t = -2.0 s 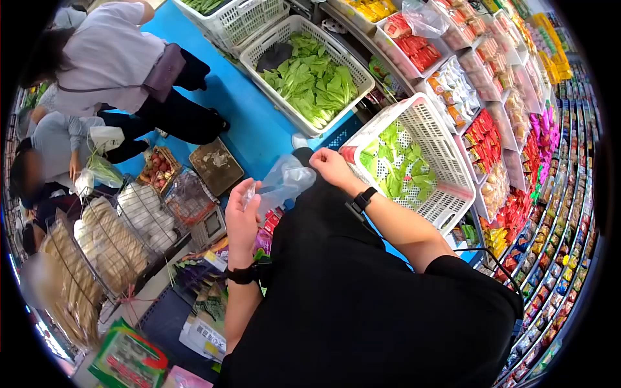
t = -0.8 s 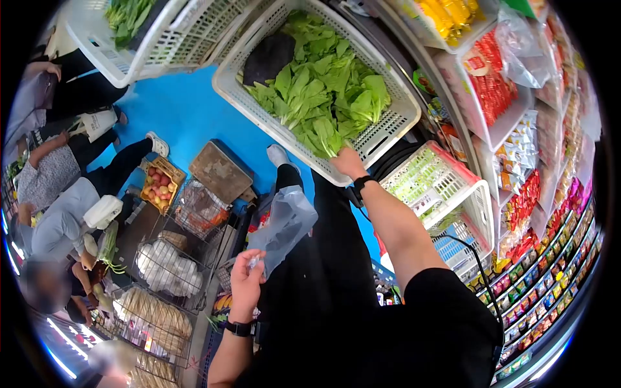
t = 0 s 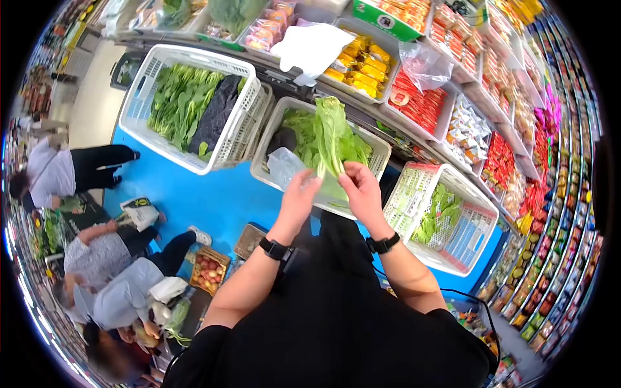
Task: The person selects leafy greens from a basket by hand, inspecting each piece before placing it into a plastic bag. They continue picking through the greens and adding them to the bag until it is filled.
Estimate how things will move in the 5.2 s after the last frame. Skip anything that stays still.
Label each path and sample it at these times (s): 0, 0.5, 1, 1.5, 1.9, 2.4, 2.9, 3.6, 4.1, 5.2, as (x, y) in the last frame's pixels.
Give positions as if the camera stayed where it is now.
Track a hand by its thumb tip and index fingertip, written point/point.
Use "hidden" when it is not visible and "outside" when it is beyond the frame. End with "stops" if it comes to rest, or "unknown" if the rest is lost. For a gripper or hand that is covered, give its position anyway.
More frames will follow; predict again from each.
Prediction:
clear plastic bag: (289, 172) (273, 173) (302, 177) (367, 233) (431, 247) (418, 219) (409, 252) (388, 252) (379, 249) (332, 187)
bok choy head: (331, 134) (313, 144) (356, 178) (406, 196) (460, 229) (456, 239) (453, 258) (380, 250) (398, 264) (353, 196)
yellowish torn leaf: hidden hidden hidden (485, 236) (472, 225) hidden hidden hidden hidden hidden
left hand: (318, 181)/(314, 174) (321, 193)/(324, 181) (361, 229)/(361, 210) (416, 233)/(415, 233) (439, 251)/(438, 243) (419, 263)/(433, 259) (408, 274)/(409, 242) (393, 276)/(394, 242) (387, 264)/(387, 236) (311, 187)/(324, 176)
right hand: (342, 175)/(342, 166) (324, 200)/(328, 191) (361, 224)/(364, 219) (452, 251)/(450, 248) (460, 238)/(460, 228) (452, 256)/(450, 241) (438, 260)/(446, 246) (390, 247)/(385, 241) (398, 257)/(391, 248) (363, 193)/(365, 189)

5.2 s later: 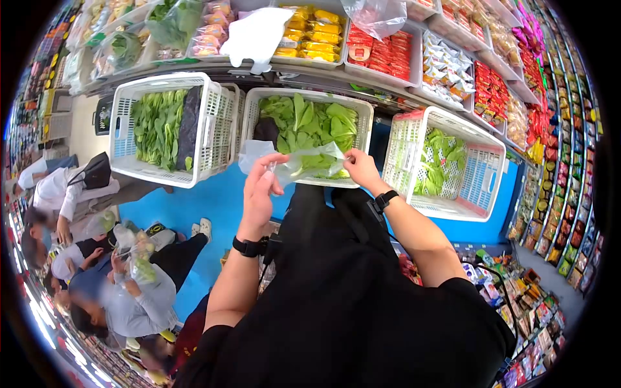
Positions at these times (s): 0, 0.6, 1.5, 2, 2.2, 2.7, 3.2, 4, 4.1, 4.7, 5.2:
clear plastic bag: (306, 163) (303, 150) (334, 154) (339, 151) (331, 152) (313, 146) (307, 139) stops
bok choy head: (328, 167) (327, 160) (346, 166) (347, 162) (345, 163) (334, 159) (332, 153) stops
bunch of bok choy: hidden hidden hidden hidden hidden (296, 144) (297, 141) (285, 131) (287, 133) (292, 137) (299, 139)
left hand: (270, 171)/(282, 157) (298, 180)/(297, 177) (327, 195)/(324, 192) (305, 190)/(300, 187) (308, 188)/(302, 189) (299, 156)/(295, 154) (304, 152)/(296, 153) (290, 145)/(283, 145) (291, 146)/(284, 146) (272, 147)/(270, 142) (282, 157)/(276, 147)
right hand: (345, 160)/(347, 156) (352, 173)/(354, 176) (370, 180)/(372, 179) (360, 183)/(364, 178) (361, 193)/(364, 186) (349, 163)/(357, 157) (346, 166)/(349, 167) (298, 156)/(297, 152) (300, 155)/(299, 152) (317, 139)/(310, 141) (307, 149)/(304, 148)

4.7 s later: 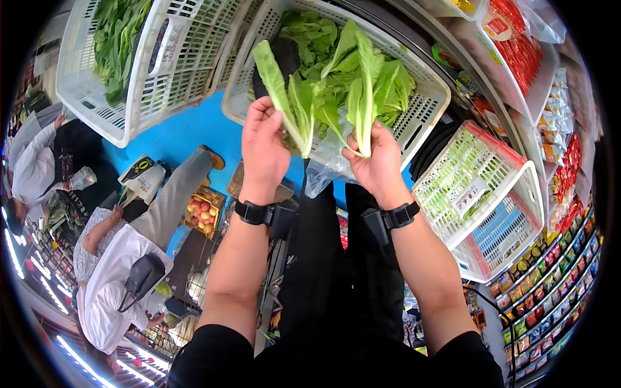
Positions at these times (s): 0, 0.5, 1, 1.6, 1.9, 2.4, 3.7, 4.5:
clear plastic bag: (338, 150) (338, 150) (338, 150) (338, 150) (338, 150) (338, 150) (338, 150) (367, 145)
bunch of bok choy: (328, 102) (340, 113) (356, 101) (361, 88) (351, 73) (362, 77) (448, 160) (393, 215)
small torn leaf: hidden hidden hidden hidden (393, 105) (486, 161) hidden hidden
left hand: (278, 110)/(276, 96) (292, 137)/(288, 110) (330, 141)/(340, 121) (365, 128)/(350, 101) (368, 129)/(347, 102) (373, 133)/(355, 95) (397, 187)/(393, 168) (322, 165)/(319, 156)
right hand: (370, 119)/(356, 118) (347, 135)/(341, 126) (353, 133)/(344, 124) (377, 120)/(384, 111) (379, 122)/(373, 125) (469, 181)/(464, 173) (440, 187)/(425, 143) (384, 211)/(389, 198)

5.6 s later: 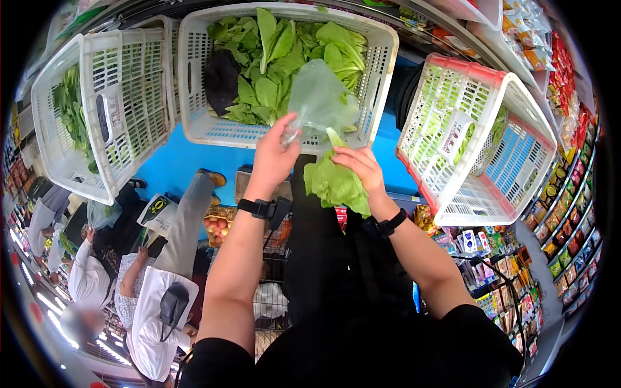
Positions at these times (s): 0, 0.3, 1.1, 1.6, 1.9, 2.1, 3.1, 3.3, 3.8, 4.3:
clear plastic bag: (322, 99) (325, 98) (331, 103) (327, 110) (326, 112) (325, 111) (305, 109) (297, 105) stops
bunch of bok choy: (336, 179) (331, 169) (350, 161) (344, 140) (344, 119) (338, 116) (301, 115) stops
bok choy head: (265, 99) (265, 99) (265, 99) (265, 99) (265, 99) (265, 99) (258, 91) (257, 90) (256, 79) (259, 79)
slender bok choy head: hidden hidden hidden hidden hidden hidden hidden (337, 46) (337, 45) (316, 55)
left hand: (293, 135)/(295, 112) (298, 124)/(299, 114) (299, 125)/(306, 119) (283, 138)/(293, 135) (283, 141)/(295, 139) (282, 145)/(292, 142) (264, 72)/(255, 69) (267, 67)/(256, 64) (250, 105)/(265, 105) (257, 113)/(273, 111)
right hand: (339, 173)/(338, 153) (334, 167)/(330, 147) (343, 161)/(341, 141) (334, 139)/(325, 127) (326, 150)/(323, 140) (319, 153)/(313, 133) (334, 123)/(335, 115) (333, 116)/(333, 108) (347, 66)/(357, 52) (328, 86)/(319, 82)

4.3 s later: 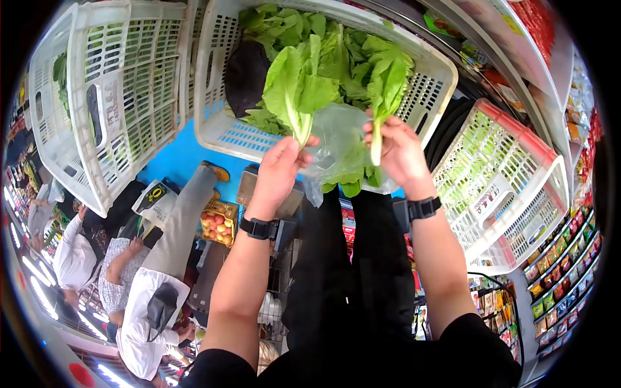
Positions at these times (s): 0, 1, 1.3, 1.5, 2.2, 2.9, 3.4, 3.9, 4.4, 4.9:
bok choy head: (296, 89) (296, 101) (309, 105) (287, 106) (305, 101) (306, 94) (321, 111) (269, 138) (258, 141) (232, 152)
slender bok choy head: (387, 89) (378, 105) (357, 98) (334, 94) (340, 102) (373, 102) (357, 103) (297, 129) (286, 135) (251, 143)
broad bok choy leaf: hidden hidden hidden hidden (407, 77) (424, 75) hidden hidden hidden hidden
left hand: (294, 139)/(311, 137) (312, 156)/(330, 151) (331, 158)/(343, 149) (327, 156)/(337, 150) (325, 158)/(333, 150) (324, 157)/(332, 151) (328, 166)/(332, 158) (292, 186)/(299, 180) (277, 177)/(281, 165) (255, 177)/(261, 175)
right hand: (384, 123)/(372, 114) (364, 137)/(354, 122) (350, 138)/(341, 126) (340, 141)/(336, 128) (364, 116)/(362, 118) (378, 111)/(388, 112) (332, 150)/(334, 148) (289, 177)/(287, 163) (292, 199)/(283, 170) (293, 151)/(297, 140)

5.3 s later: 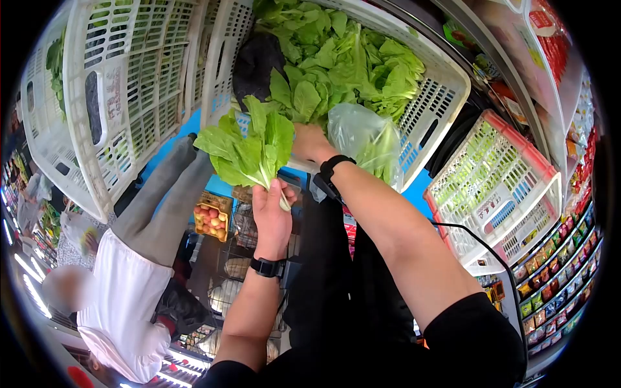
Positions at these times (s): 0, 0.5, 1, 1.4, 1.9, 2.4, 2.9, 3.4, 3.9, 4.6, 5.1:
bok choy head: (246, 147) (248, 139) (265, 130) (269, 129) (388, 156) (450, 190) (363, 207) (364, 191) (370, 173) (366, 164) (362, 163)
slender bok choy head: (275, 144) (278, 135) (295, 124) (295, 118) hidden hidden hidden hidden hidden hidden hidden
small bok choy head: (305, 101) (322, 74) (326, 88) (343, 109) (419, 152) (467, 209) hidden hidden hidden hidden hidden
left hand: (272, 180)/(276, 177) (274, 172)/(280, 170) (295, 166)/(301, 155) (307, 171)/(302, 162) (361, 207)/(357, 188) (324, 190)/(316, 180) (338, 178)/(344, 170) (325, 176)/(331, 162) (333, 191)/(335, 175) (329, 198)/(331, 186) (326, 183)/(319, 173)
right hand: (288, 141)/(291, 124) (366, 123)/(350, 117) (336, 163)/(326, 148) (323, 180)/(321, 160) (358, 205)/(346, 183) (414, 182)/(414, 163) (364, 186)/(355, 172) (371, 169)/(357, 154) (395, 169)/(381, 146) (353, 184)/(348, 153) (370, 194)/(378, 181)

